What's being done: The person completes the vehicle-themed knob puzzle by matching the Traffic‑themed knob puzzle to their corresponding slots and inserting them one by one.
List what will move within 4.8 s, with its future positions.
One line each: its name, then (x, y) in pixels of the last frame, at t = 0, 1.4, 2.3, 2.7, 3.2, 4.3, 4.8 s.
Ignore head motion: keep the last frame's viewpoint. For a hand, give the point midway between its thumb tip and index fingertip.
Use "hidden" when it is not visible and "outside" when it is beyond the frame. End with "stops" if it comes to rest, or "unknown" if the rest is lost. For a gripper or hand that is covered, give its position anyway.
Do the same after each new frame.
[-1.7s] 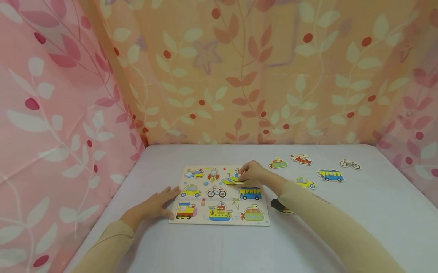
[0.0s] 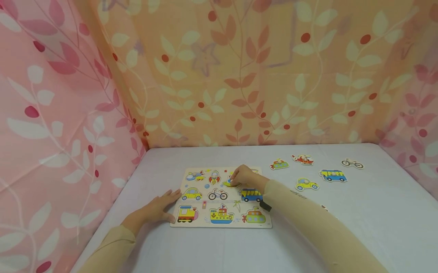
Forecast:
right hand: (230, 184) (266, 166) (292, 160) (300, 158) (306, 159) stops

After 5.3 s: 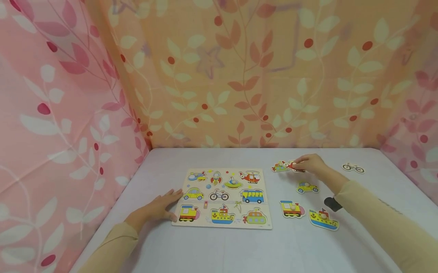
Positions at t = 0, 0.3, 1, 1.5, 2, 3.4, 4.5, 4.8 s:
red helicopter puzzle piece: (294, 166) (285, 167) (269, 171) (259, 175) (252, 177) stops
right hand: (293, 165) (286, 167) (268, 171) (260, 174) (254, 175) (257, 172) (293, 179) (300, 183)

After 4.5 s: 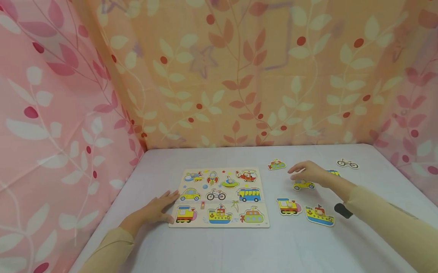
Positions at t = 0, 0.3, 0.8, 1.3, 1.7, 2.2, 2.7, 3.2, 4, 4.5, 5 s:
yellow car puzzle piece: (304, 185) (304, 185) (304, 184) (305, 184) (301, 182) (289, 178) (272, 176) (256, 178) (242, 180) (233, 182) (224, 184)
right hand: (289, 177) (296, 181) (301, 185) (301, 184) (299, 182) (286, 178) (269, 176) (255, 177) (240, 180) (232, 182) (223, 185)

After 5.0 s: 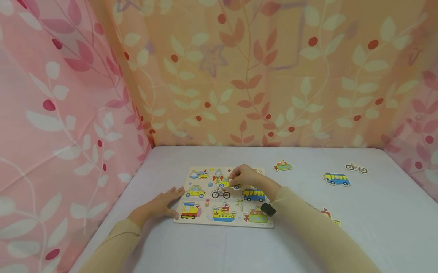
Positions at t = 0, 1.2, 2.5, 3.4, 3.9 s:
yellow car puzzle piece: (229, 183) (210, 190) (196, 191) stops
right hand: (228, 184) (209, 188) (193, 192) (201, 186) (227, 184)

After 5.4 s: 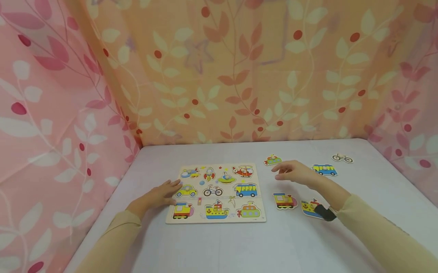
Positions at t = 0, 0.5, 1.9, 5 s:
right hand: (273, 175) (283, 178) (314, 173) (347, 161)

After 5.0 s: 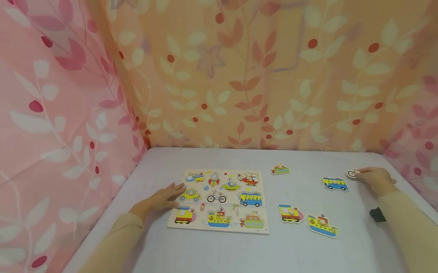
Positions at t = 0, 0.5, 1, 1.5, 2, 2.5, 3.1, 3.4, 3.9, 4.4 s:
bicycle puzzle piece: (357, 174) (356, 173) (344, 174) (330, 174) (311, 176) (286, 177) (258, 181) (248, 186) (234, 193) (225, 195)
right hand: (359, 175) (358, 171) (345, 172) (331, 172) (309, 174) (283, 175) (256, 181) (246, 185) (232, 193) (222, 195)

